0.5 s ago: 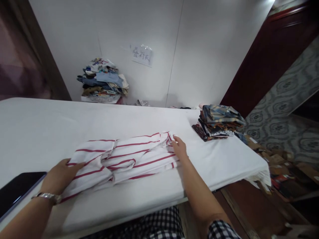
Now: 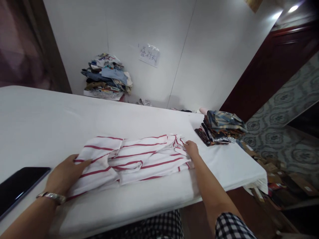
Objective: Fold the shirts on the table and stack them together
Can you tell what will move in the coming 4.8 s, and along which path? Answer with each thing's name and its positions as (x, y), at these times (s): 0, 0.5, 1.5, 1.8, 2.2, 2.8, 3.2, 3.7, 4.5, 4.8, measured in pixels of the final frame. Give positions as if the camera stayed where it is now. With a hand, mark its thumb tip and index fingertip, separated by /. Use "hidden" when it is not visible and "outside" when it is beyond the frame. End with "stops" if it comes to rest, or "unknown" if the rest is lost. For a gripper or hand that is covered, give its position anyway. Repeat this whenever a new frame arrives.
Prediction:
white shirt with red stripes: (135, 161) (134, 162) (132, 161) (135, 160) (141, 159) (155, 156) (154, 158) (157, 157) stops
left hand: (92, 157)/(80, 157) (92, 156)/(83, 156) (92, 157)/(85, 157) (91, 158)/(85, 158) (92, 160)/(86, 158) (125, 141)/(117, 134) (129, 146)/(125, 144) (135, 156)/(130, 145) (150, 157)/(148, 148) (155, 143)/(154, 137)
right hand: (184, 145)/(184, 144) (177, 143)/(179, 144) (175, 132)/(175, 131) (161, 153)/(160, 147) (115, 184)/(111, 165) (145, 148)/(136, 145) (152, 144)/(146, 144) (157, 152)/(163, 143) (167, 158)/(166, 148) (180, 172)/(178, 169)

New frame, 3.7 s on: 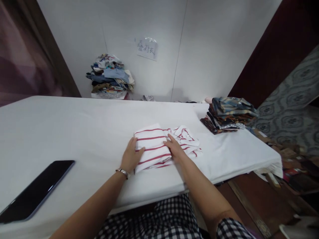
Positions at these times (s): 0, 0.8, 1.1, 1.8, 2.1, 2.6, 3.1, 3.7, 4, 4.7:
white shirt with red stripes: (163, 147) (166, 146) (165, 149) (166, 134) (166, 104) (157, 150) (157, 151) (155, 151) stops
left hand: (143, 147)/(137, 138) (157, 147)/(154, 139) (161, 135)/(159, 129) unknown
right hand: (162, 142)/(168, 134) (173, 147)/(172, 139) (185, 159)/(184, 157) (179, 139)/(178, 141) (188, 121)/(186, 116) (184, 158)/(181, 146) (178, 150)/(177, 141) (147, 144)/(146, 141) (155, 140)/(154, 138) (152, 137)/(152, 133)

